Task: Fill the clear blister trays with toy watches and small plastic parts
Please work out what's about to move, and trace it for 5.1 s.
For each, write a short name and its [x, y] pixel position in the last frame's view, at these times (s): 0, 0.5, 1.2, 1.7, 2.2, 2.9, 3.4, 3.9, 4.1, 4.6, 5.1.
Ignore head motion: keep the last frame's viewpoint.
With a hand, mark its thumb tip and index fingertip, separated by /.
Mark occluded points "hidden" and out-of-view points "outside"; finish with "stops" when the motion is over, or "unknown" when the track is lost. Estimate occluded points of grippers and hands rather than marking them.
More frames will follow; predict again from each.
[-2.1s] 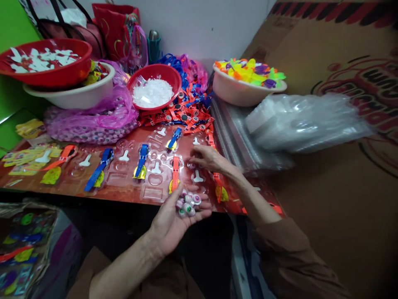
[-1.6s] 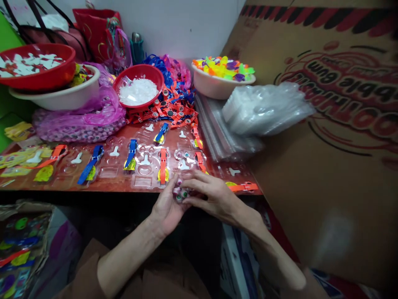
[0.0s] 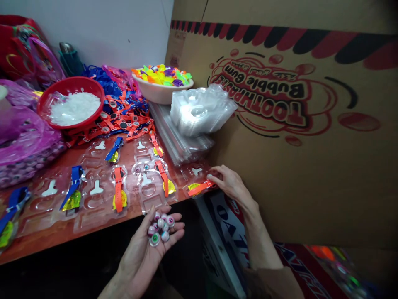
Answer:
handful of toy eyeballs: [160, 228] [160, 232] [157, 228] [155, 225] [148, 228] [152, 230] [148, 228] [135, 228] [124, 233] [108, 227] [98, 219]
pink-iris toy eyeball: hidden hidden hidden hidden hidden [200, 174] [206, 165] [200, 168] stops
small toy eyeball: hidden hidden hidden hidden hidden hidden hidden hidden hidden [95, 225] [99, 194]
left hand: [159, 209]/[168, 208] [158, 212]/[168, 211] [155, 209]/[165, 208] [150, 207]/[165, 206] [144, 208]/[155, 205] [150, 213]/[162, 209] [146, 208]/[160, 205] [131, 206]/[142, 204] [125, 210]/[129, 214] [109, 207]/[111, 205] [94, 200]/[108, 195]
right hand: [211, 175]/[210, 173] [210, 167]/[211, 169] [209, 171]/[209, 171] [208, 169]/[206, 170] [157, 225]/[148, 219] [201, 171]/[201, 175] [206, 163]/[205, 162] [147, 233]/[138, 230] [131, 247]/[123, 245] [111, 233]/[102, 242] [138, 131]/[139, 134]

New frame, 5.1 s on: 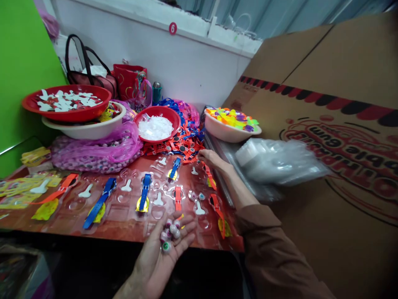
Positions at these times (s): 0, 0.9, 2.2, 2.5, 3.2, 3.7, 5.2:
handful of toy eyeballs: [170, 234] [163, 231] [164, 227] [159, 218] [157, 233] [160, 236] [154, 231]
small toy eyeball: [190, 201] [189, 165] stops
small toy eyeball: hidden [168, 224] hidden hidden [195, 166] stops
small toy eyeball: hidden hidden hidden hidden [165, 213] [173, 217] hidden
left hand: [170, 214]/[180, 214] [159, 207]/[169, 211] [164, 209]/[174, 208] [157, 203]/[169, 201] [157, 212]/[163, 212] [163, 215]/[172, 212] [152, 206]/[163, 208]
right hand: [200, 157]/[199, 160] [166, 234]/[162, 227] [195, 160]/[193, 162] unknown

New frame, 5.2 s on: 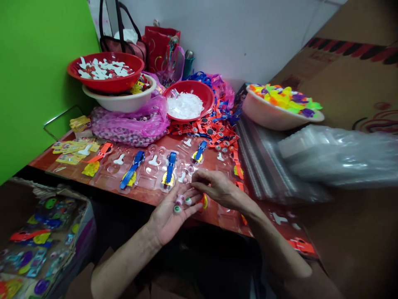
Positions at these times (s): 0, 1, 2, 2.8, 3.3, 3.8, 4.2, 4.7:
handful of toy eyeballs: [182, 203] [178, 214] [175, 207] [174, 201] [174, 204] [175, 205] [173, 198] [172, 188]
small toy eyeball: [192, 184] hidden hidden hidden hidden hidden [192, 170] [192, 170]
small toy eyeball: hidden hidden hidden [177, 193] [182, 184] [187, 186] [200, 137] [197, 133]
left hand: [180, 181]/[192, 184] [182, 199]/[189, 195] [180, 192]/[186, 190] [168, 179]/[182, 178] [176, 182]/[185, 182] [176, 183]/[187, 184] [178, 181]/[182, 177] [167, 169]/[183, 170]
right hand: [194, 183]/[195, 187] [185, 178]/[187, 180] [184, 160]/[186, 164] [179, 195]/[174, 195] [185, 185]/[182, 181] [187, 187]/[188, 189] [200, 139]/[203, 143] [198, 135]/[198, 136]

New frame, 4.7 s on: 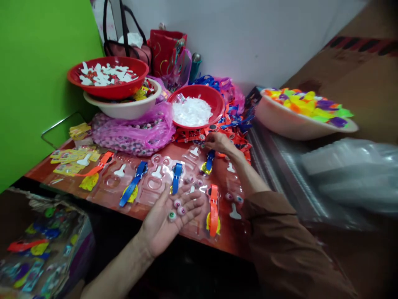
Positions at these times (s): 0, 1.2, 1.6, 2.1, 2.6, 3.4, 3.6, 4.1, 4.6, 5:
handful of toy eyeballs: [177, 210] [177, 233] [177, 234] [177, 225] [175, 225] [175, 227] [175, 229] [166, 227] outside [134, 267]
pink-iris toy eyeball: hidden hidden [185, 205] [186, 194] [200, 152] [197, 141] hidden hidden hidden hidden
left hand: [171, 187]/[190, 189] [173, 196]/[190, 199] [172, 196]/[194, 202] [174, 193]/[193, 197] [172, 194]/[189, 197] [172, 198]/[192, 201] [172, 198]/[191, 201] [157, 194]/[180, 195] [156, 245]/[182, 261] [129, 220]/[154, 222]
right hand: [206, 145]/[206, 145] [179, 220]/[176, 222] [184, 209]/[186, 204] [184, 189]/[186, 193] [202, 154]/[204, 159] [197, 139]/[196, 142] [196, 141]/[196, 143] [193, 156]/[191, 158] outside [157, 202]/[157, 199]

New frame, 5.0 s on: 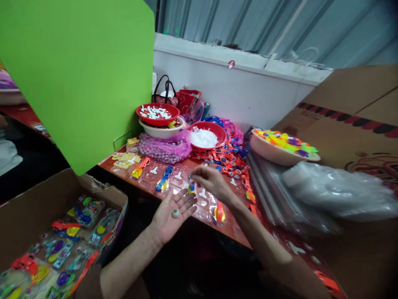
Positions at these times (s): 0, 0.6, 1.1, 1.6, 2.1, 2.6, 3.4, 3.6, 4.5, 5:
handful of toy eyeballs: [175, 213] [164, 200] hidden hidden hidden hidden hidden hidden hidden hidden
pink-iris toy eyeball: [191, 177] [183, 163] hidden hidden hidden hidden [185, 169] [185, 169] [185, 169] hidden
green-iris toy eyeball: hidden hidden [174, 187] [179, 163] [181, 162] [178, 168] [179, 168] [179, 168] [179, 168] hidden
left hand: [174, 188]/[188, 191] [160, 178]/[173, 180] [165, 178]/[178, 179] [158, 182]/[170, 183] [159, 183]/[171, 184] [161, 185]/[171, 186] [156, 174]/[166, 176] [156, 176]/[166, 177] [156, 155]/[163, 155] [157, 153]/[163, 151]
right hand: [191, 178]/[190, 178] [183, 165]/[184, 166] [176, 185]/[174, 186] [179, 162]/[180, 164] [181, 161]/[181, 166] [178, 166]/[178, 168] [188, 125]/[189, 130] [180, 136]/[179, 138] [170, 141]/[170, 143] [163, 152]/[161, 152]

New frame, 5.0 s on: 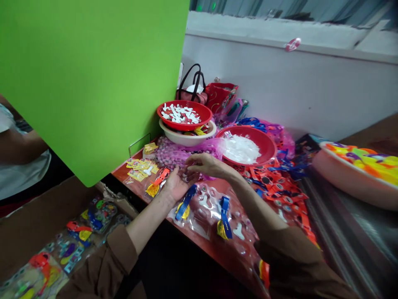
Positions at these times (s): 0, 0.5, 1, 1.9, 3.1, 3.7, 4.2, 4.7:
small handful of toy eyeballs: [186, 174] [183, 181] [176, 204] [172, 214] [178, 210] [175, 207] [168, 204] [169, 211]
left hand: [178, 166]/[186, 166] [178, 171]/[185, 173] [174, 189]/[178, 190] [177, 198]/[176, 200] [175, 194]/[175, 196] [172, 193]/[176, 193] [160, 188]/[173, 191] [168, 197]/[171, 196]
right hand: [187, 169]/[184, 167] [199, 155]/[197, 155] [202, 153]/[203, 151] [176, 206]/[175, 201] [178, 198]/[179, 199] [185, 179]/[189, 184] [180, 180]/[180, 182] [175, 208]/[168, 209]

